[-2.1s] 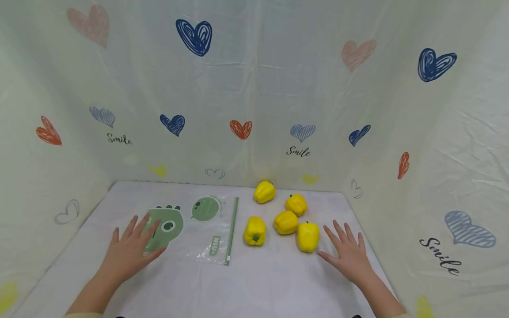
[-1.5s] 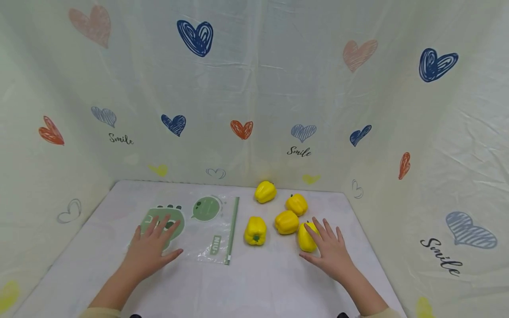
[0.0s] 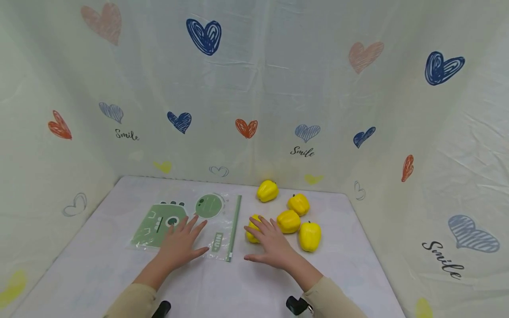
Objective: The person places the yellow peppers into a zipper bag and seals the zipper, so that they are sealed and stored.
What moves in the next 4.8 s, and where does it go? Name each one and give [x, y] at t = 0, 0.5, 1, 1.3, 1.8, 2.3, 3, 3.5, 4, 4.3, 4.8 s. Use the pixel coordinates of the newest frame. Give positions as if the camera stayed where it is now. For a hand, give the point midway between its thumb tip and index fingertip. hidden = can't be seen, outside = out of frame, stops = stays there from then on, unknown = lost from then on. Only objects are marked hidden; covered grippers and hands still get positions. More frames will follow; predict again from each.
clear zipper bag with green dinosaur print: [191, 223] [191, 223] [191, 223] [192, 223] [189, 224] [185, 226] [180, 227] stops
left hand: [202, 237] [205, 238] [208, 239] [207, 243] [201, 250] [190, 255] [175, 261] [169, 261] stops
right hand: [241, 244] [233, 239] [230, 238] [229, 237] [225, 234] [216, 234] [208, 239] [206, 242] [205, 244] [205, 245] [204, 248]

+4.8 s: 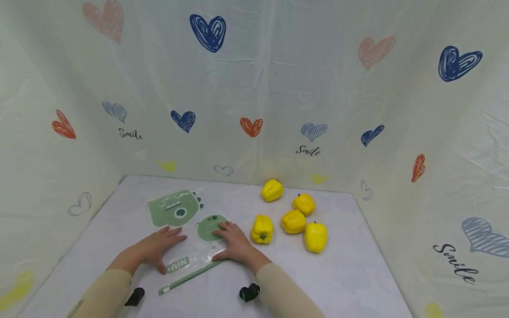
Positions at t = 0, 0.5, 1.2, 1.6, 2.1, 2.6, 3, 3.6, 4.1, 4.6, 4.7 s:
left hand: [171, 259] [178, 259] [191, 267] [192, 266] [190, 270] [187, 267] [185, 263] [184, 254] [178, 250] [180, 246] [180, 245]

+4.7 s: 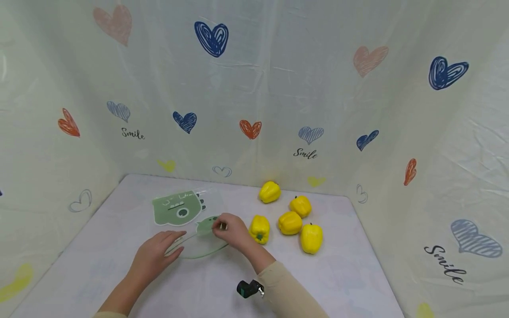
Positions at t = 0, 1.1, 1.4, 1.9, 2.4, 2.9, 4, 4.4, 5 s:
clear zipper bag with green dinosaur print: [186, 225] [191, 222] [194, 219] [199, 218] stops
yellow bell pepper: [259, 230] [259, 230] [259, 230] [259, 230] [259, 230] [259, 230] [259, 230] [262, 229] [260, 241]
left hand: [179, 242] [187, 243] [189, 237] [194, 231] [193, 230] [194, 229] [192, 231] stops
right hand: [209, 232] [211, 216] [219, 210] [244, 211] [257, 223] [257, 230] [255, 230] [258, 230] [257, 243]

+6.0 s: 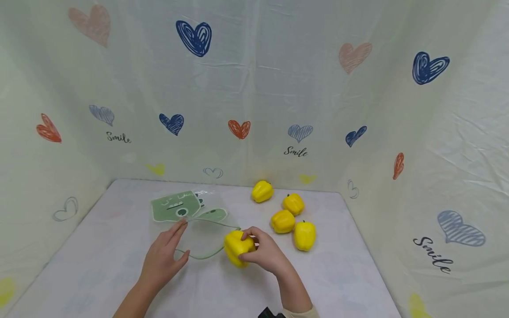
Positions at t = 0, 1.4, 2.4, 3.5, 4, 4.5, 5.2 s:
yellow bell pepper: [238, 248] [211, 244] [207, 233] [208, 229] [208, 226] [208, 226] [212, 227]
left hand: [181, 240] [190, 247] [189, 241] [195, 244] stops
right hand: [237, 250] [204, 241] [200, 228] [204, 223] [204, 221] [203, 222] [209, 234]

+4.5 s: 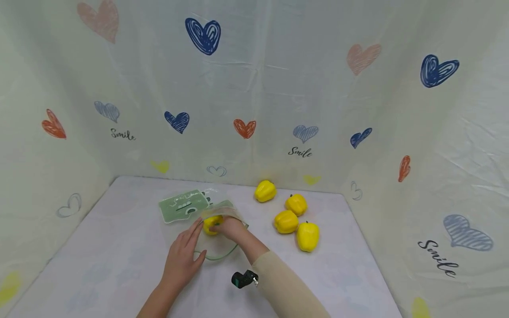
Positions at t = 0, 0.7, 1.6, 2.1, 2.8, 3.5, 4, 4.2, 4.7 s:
right hand: [207, 221] [213, 234] [236, 240] [261, 239] [285, 243] [307, 240] stops

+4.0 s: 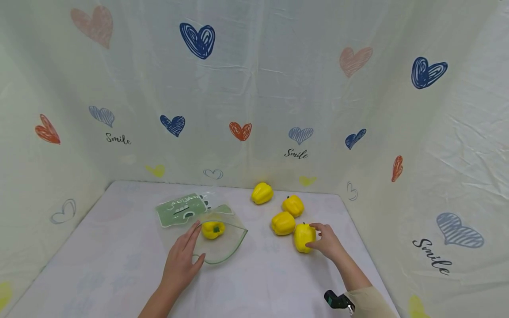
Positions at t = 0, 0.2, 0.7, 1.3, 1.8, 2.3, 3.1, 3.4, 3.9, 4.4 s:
yellow bell pepper: [305, 238] [305, 238] [304, 236] [304, 236] [299, 240] [289, 245] [263, 256] [254, 259] [238, 256] [228, 253]
right hand: [307, 237] [307, 238] [306, 237] [305, 237] [301, 241] [289, 246] [263, 256] [253, 259] [238, 256] [228, 252]

